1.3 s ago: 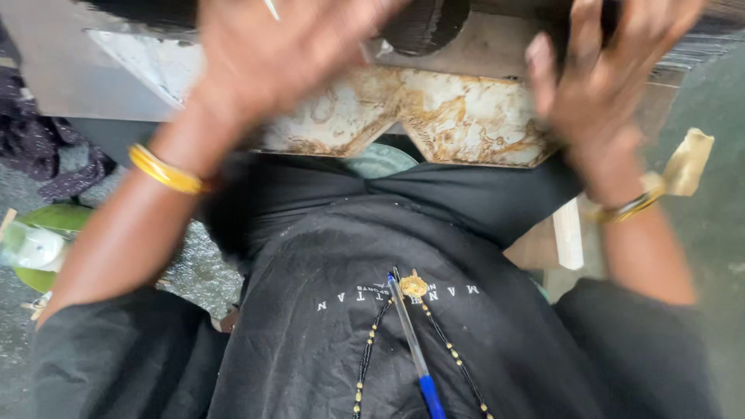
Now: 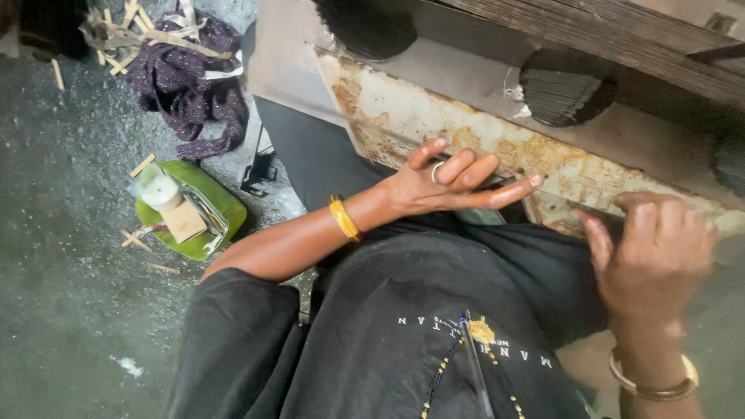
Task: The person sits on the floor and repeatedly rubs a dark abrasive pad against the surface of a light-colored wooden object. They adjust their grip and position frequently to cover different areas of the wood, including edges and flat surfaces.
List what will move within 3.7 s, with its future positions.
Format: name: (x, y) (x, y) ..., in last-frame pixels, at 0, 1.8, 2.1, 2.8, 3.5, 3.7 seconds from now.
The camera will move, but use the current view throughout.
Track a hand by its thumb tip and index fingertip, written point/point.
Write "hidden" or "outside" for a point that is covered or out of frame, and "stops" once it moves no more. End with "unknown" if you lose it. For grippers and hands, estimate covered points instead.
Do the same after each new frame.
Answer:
notched metal lamination sheet: (547, 200) (547, 35) (546, 46) (525, 44) (551, 55) hidden
right hand: (578, 228)/(624, 216) (623, 97)/(653, 97) (597, 109)/(631, 112) (612, 138)/(646, 155) (679, 121)/(702, 122) (688, 139)/(699, 140)

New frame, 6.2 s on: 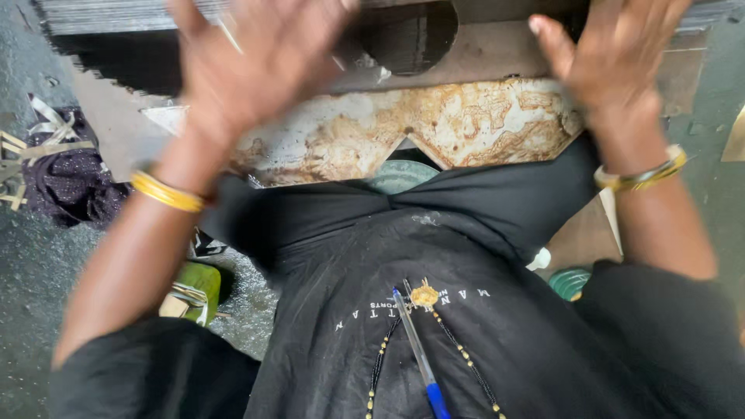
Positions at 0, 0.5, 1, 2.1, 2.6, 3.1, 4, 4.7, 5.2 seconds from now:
notched metal lamination sheet: (407, 112) (402, 91) (400, 96) outside hidden hidden hidden hidden hidden
left hand: (348, 67)/(353, 5) (376, 147)/(360, 64) (384, 148)/(360, 60) outside outside (357, 18)/(371, 4) (355, 9)/(357, 14) outside outside
right hand: (534, 57)/outside (422, 140)/(447, 64) (416, 135)/(443, 68) unknown

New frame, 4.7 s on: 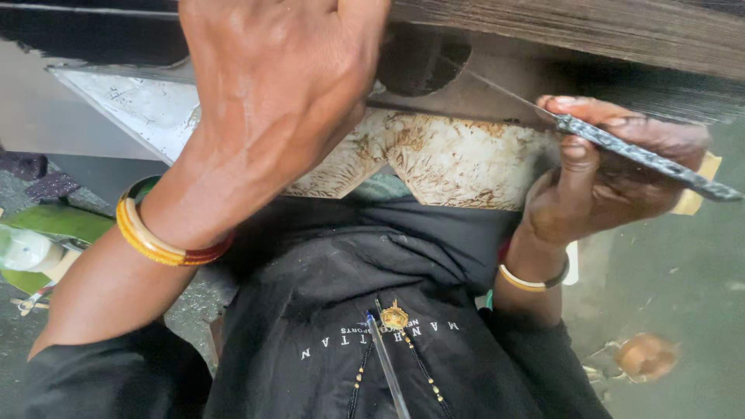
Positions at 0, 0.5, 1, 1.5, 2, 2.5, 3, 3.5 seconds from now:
knife with black wrapped handle: (605, 140) (579, 115) (722, 138) (568, 52) stops
left hand: (323, 27)/(332, 38) (312, 9)/(328, 21) (321, 24)/(346, 2) (301, 30)/(300, 33) (264, 36)/outside (335, 149)/(363, 103) (348, 200)/(344, 110) (357, 199)/(345, 108)
right hand: (595, 124)/(646, 124) (539, 90)/(592, 85) (609, 118)/(673, 103) unknown

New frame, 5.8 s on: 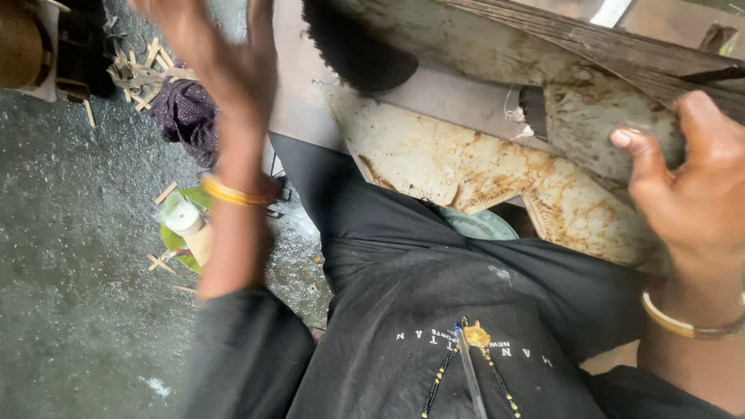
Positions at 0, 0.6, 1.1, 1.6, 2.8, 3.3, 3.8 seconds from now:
left hand: (227, 5)/outside (325, 20)/(307, 15) (328, 31)/(297, 29) (281, 2)/(300, 2) (594, 91)/(613, 89) unknown
right hand: (631, 132)/(664, 134) (639, 154)/(666, 154) (656, 151)/(668, 148) (731, 161)/(741, 158) (717, 164)/(734, 154) (736, 183)/outside outside

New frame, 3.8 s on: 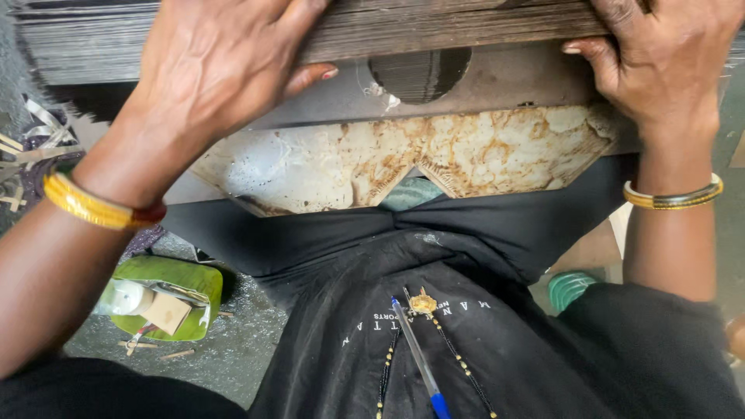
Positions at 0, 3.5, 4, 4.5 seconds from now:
left hand: (330, 68)/outside (367, 61)/(375, 48) (342, 69)/(341, 74) (332, 95)/(335, 84)

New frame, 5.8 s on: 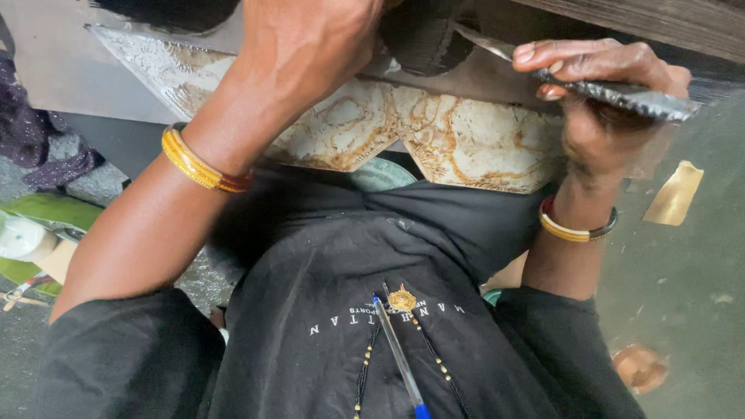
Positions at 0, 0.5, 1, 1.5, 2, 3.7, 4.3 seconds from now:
notched metal lamination sheet: (400, 113) (400, 113) (400, 113) (400, 113) (397, 94) outside outside
knife with black wrapped handle: (576, 81) (584, 36) outside outside hidden hidden hidden
right hand: (560, 61)/(575, 66) outside (618, 68)/(587, 40) (581, 50)/(551, 30) (408, 153)/(441, 75) (483, 60)/(488, 48) outside

